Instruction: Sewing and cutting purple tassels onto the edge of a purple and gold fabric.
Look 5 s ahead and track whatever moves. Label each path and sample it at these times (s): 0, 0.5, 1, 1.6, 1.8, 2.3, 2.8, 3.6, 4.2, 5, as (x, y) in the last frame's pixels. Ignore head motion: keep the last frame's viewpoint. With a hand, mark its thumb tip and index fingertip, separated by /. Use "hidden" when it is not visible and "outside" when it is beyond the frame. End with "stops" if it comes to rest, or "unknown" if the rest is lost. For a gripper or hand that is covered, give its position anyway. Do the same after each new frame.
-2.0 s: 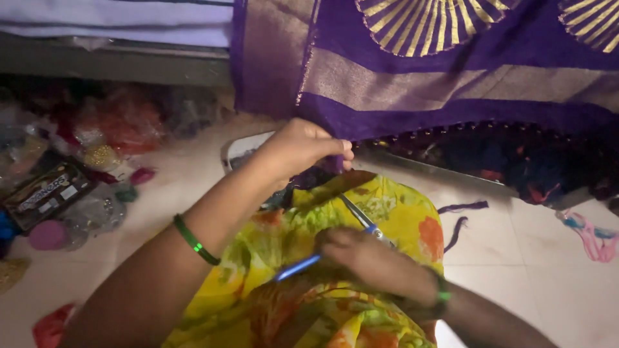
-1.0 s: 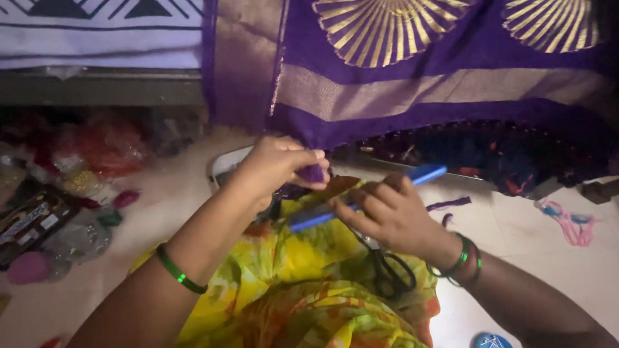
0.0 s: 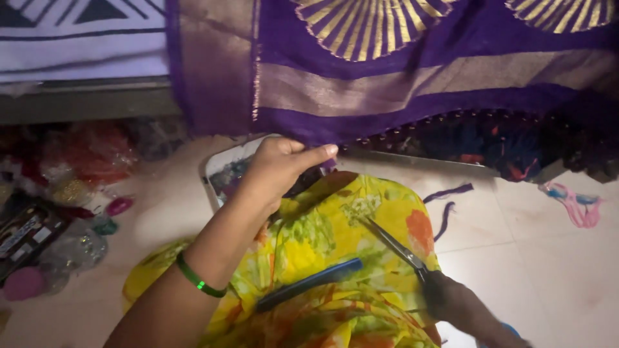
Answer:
black-handled scissors: (419, 266) (423, 231) (437, 227) (433, 201) (432, 205) (438, 201) (441, 199) (382, 185) (325, 192) (342, 196)
purple and gold fabric: (377, 70) (384, 65) (388, 59) (383, 58) (386, 57) (384, 59) (384, 61) (387, 66) (386, 64) (391, 59)
left hand: (331, 149)/(324, 163) (314, 149)/(318, 154) (333, 143)/(328, 143) (337, 160)/(332, 156) (338, 162)/(334, 159) (338, 159)/(335, 157) (314, 138)/(321, 147) (314, 174)/(323, 174) (306, 172)/(316, 173) (306, 174)/(304, 162)
right hand: (428, 297)/(428, 284) (450, 263)/(454, 256) (473, 254)/(465, 241) (464, 237)/(462, 207) (461, 239)/(458, 207) (470, 241)/(468, 212) (473, 240)/(462, 203) (427, 234)/(428, 196) (405, 236)/(418, 203) (404, 226)/(418, 203)

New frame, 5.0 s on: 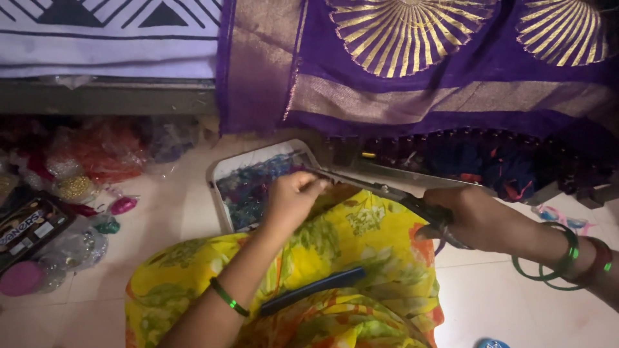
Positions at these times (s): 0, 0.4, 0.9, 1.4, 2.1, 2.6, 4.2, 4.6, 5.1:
black-handled scissors: (404, 198) (421, 214) (432, 221) (425, 210) (422, 217) (421, 248) (396, 260) (396, 260) (395, 268)
purple and gold fabric: (411, 82) (416, 84) (411, 81) (413, 77) (412, 85) (422, 78) (422, 78) (422, 78) (422, 92)
left hand: (321, 184)/(318, 172) (325, 145)/(327, 149) (332, 158)/(332, 162) (338, 163)/(333, 167) (340, 168)/(338, 173) (333, 168)/(328, 170) outside (250, 157)/(254, 143) (344, 150)/(350, 163)
right hand: (415, 239)/(429, 218) (434, 247)/(445, 232) (458, 266)/(452, 243) (443, 257)/(446, 235) (433, 265)/(442, 238) (442, 278)/(433, 251) (514, 178)/(503, 164) (461, 245)/(455, 232) (415, 266)/(412, 260)

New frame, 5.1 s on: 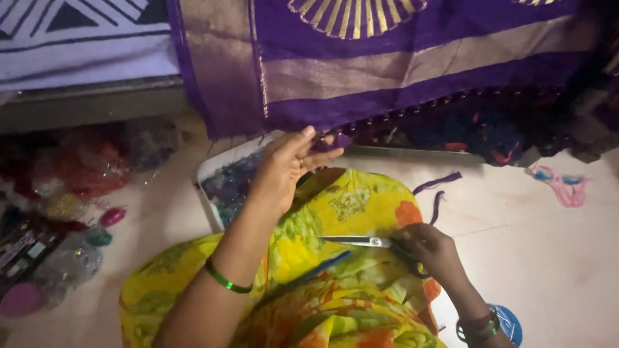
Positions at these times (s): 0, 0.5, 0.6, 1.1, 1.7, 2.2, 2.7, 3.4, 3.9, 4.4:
black-handled scissors: (389, 243) (393, 248) (397, 250) (427, 237) (423, 196) (425, 200) (416, 205) (387, 235) (377, 233) (370, 232)
purple and gold fabric: (382, 53) (385, 59) (387, 58) (388, 47) (390, 51) (389, 52) (389, 44) (377, 68) stops
left hand: (310, 127)/(319, 140) (332, 139)/(339, 142) (336, 140)/(341, 145) (334, 147)/(330, 147) (337, 152)/(329, 152) (337, 153)/(328, 155) (329, 143)/(323, 146) (279, 189)/(288, 194) (279, 199)/(284, 182) (275, 192)/(264, 184)
right hand: (407, 238)/(405, 232) (421, 285)/(410, 256) (416, 278)/(411, 250) (439, 271)/(428, 250) (440, 239)/(434, 209) (439, 246)/(448, 225) (434, 244)/(435, 220) (394, 265)/(398, 243) (386, 264)/(390, 242) (375, 264)/(383, 243)

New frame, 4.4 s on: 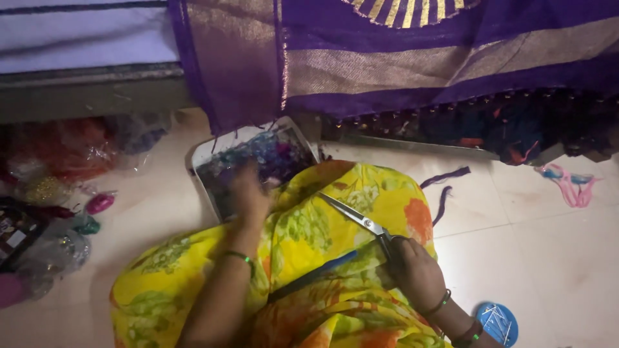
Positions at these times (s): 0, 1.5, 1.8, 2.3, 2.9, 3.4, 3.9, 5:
purple thread bundle with needle: (443, 185) (443, 185) (443, 185) (470, 245) (478, 241) (444, 219) (505, 193) (510, 195)
left hand: (275, 183)/(263, 174) (291, 198)/(291, 202) (283, 204)/(283, 208) (282, 212)/(280, 213) (281, 207)/(278, 212) (276, 217)/(277, 211) (299, 171)/(300, 173) (326, 221)/(325, 227)
right hand: (383, 266)/(392, 244) (465, 219)/(466, 212) (435, 228)/(434, 222) (497, 257)/(503, 252) (417, 233)/(418, 224) (449, 227)/(454, 223) (547, 189)/(548, 181) outside

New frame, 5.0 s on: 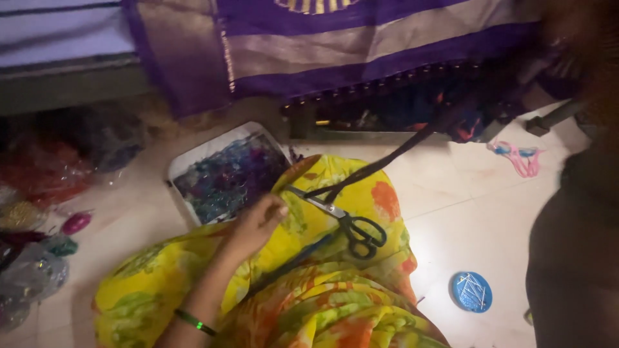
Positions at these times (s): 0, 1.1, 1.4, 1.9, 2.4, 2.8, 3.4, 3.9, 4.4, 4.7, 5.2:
blue plastic comb: (292, 263) (292, 263) (292, 263) (292, 263) (292, 263) (292, 263) (287, 267) (375, 238) (510, 206) (378, 204) (377, 202)
purple thread bundle with needle: (406, 147) (314, 131) (312, 131) (324, 153) (381, 105) (350, 161) (122, 235) (206, 226) (431, 145) (352, 208) (333, 199)
left hand: (287, 210)/(288, 216) (330, 82)/(327, 69) (329, 82)/(329, 69) (312, 105)/(326, 96) (298, 201)/(296, 200) (287, 186)/(293, 167) (35, 250)/(62, 245) (230, 198)/(237, 193) (422, 132)/(424, 127) (314, 224)/(318, 225) (276, 225)/(281, 226)
right hand: (532, 34)/(513, 32) (350, 39)/(357, 31) (364, 49)/(362, 40) (352, 52)/(349, 52) (427, 20)/(395, 32) (394, 100)/(390, 105) (313, 256)/(301, 244) (400, 222)/(394, 218) (487, 226)/(476, 224) (402, 218)/(397, 216) (394, 215)/(395, 208)

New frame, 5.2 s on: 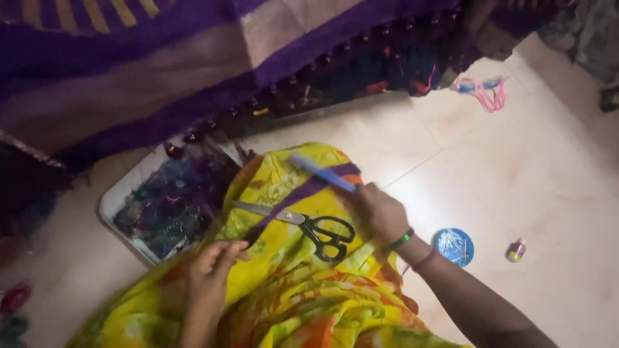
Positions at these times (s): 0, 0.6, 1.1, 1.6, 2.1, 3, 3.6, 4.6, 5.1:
blue plastic comb: (343, 184) (359, 165) (347, 187) (367, 214) (414, 188) (292, 257) stops
purple thread bundle with needle: (293, 199) (290, 206) (289, 208) (288, 224) (278, 224) (149, 307) (302, 159) (258, 184) (257, 197)
purple and gold fabric: (232, 53) (232, 53) (232, 53) (232, 53) (232, 53) (232, 53) (232, 53) (257, 45) (255, 48)
left hand: (237, 246)/(244, 244) (228, 261)/(235, 261) (225, 269)/(233, 266) (213, 282)/(221, 280) (197, 281)/(207, 280) (188, 280)/(174, 256) (164, 221)/(161, 207) (216, 155)/(223, 150) (172, 163)/(180, 163)
right hand: (363, 195)/(363, 187) (371, 181)/(371, 177) (374, 204)/(373, 195) (396, 217)/(395, 212) (412, 200)/(414, 200) (174, 298)/(152, 299) (444, 54)/(389, 40) (274, 178)/(266, 176) (272, 177)/(262, 173)

